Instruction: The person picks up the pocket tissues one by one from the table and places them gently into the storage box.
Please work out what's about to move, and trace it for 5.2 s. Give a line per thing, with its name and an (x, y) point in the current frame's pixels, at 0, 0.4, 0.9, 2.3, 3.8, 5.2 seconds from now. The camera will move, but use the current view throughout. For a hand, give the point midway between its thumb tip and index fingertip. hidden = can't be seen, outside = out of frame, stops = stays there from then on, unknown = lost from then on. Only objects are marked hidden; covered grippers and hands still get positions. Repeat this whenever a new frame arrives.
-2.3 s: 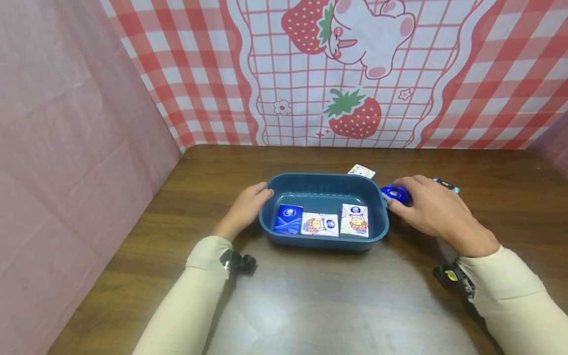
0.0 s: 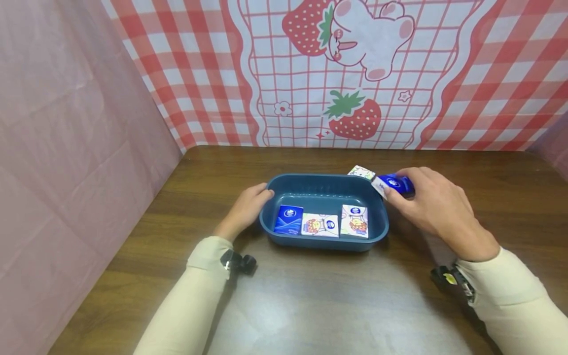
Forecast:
dark blue pocket tissue pack: (393, 185) (390, 187) (386, 187) (364, 198) (343, 208) (328, 207)
right hand: (394, 183) (391, 184) (386, 186) (365, 199) (345, 209) (329, 207)

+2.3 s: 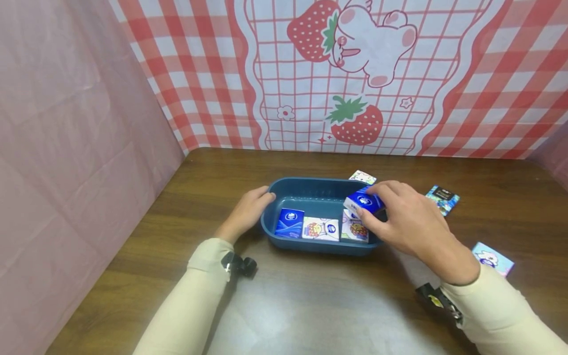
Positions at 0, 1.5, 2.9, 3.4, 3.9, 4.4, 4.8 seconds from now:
dark blue pocket tissue pack: (365, 202) (344, 211) (329, 211) stops
right hand: (366, 203) (346, 213) (330, 211) (336, 208) (339, 209) (347, 209) (355, 205)

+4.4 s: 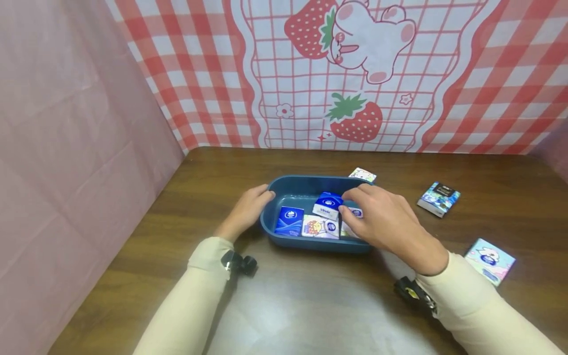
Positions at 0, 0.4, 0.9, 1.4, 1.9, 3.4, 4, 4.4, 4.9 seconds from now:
right hand: (347, 207) (354, 203) (365, 193) (377, 185) (388, 180) (408, 181) (410, 184) (415, 186) (416, 189)

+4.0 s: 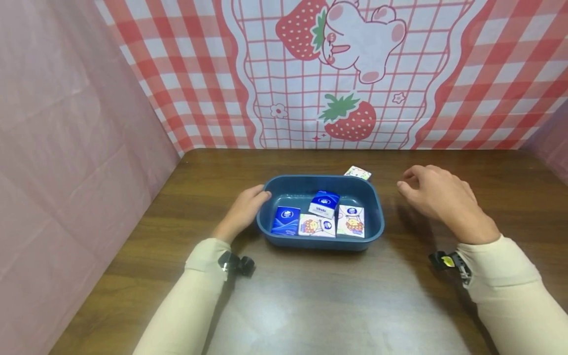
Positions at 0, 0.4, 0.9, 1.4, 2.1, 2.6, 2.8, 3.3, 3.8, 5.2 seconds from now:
right hand: (404, 181) (409, 183) (410, 186) (410, 190) (412, 193) (413, 195) (414, 194) (420, 194) stops

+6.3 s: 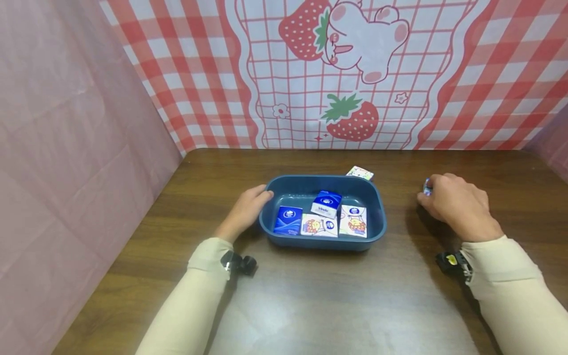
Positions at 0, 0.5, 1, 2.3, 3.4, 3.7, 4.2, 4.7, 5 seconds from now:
black and teal patterned pocket tissue pack: (428, 188) (428, 185) (427, 184) (416, 181) (405, 181) stops
right hand: (426, 194) (431, 191) (430, 188) (418, 179) (417, 175) (418, 173) stops

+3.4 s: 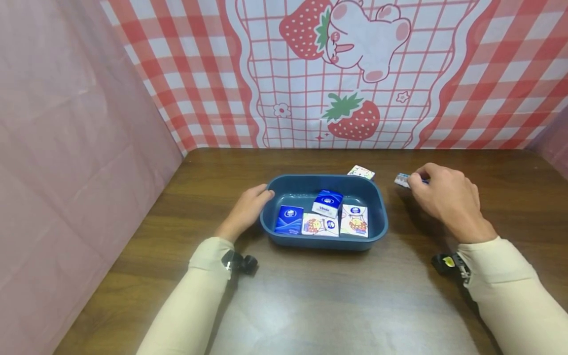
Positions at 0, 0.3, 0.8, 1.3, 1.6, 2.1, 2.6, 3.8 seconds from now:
black and teal patterned pocket tissue pack: (406, 180) (405, 180) (404, 179) (403, 179) (402, 178) (400, 179) (397, 179) (390, 177)
right hand: (418, 175) (419, 173) (419, 171) (419, 170) (419, 169) (416, 170) (413, 170) (404, 169)

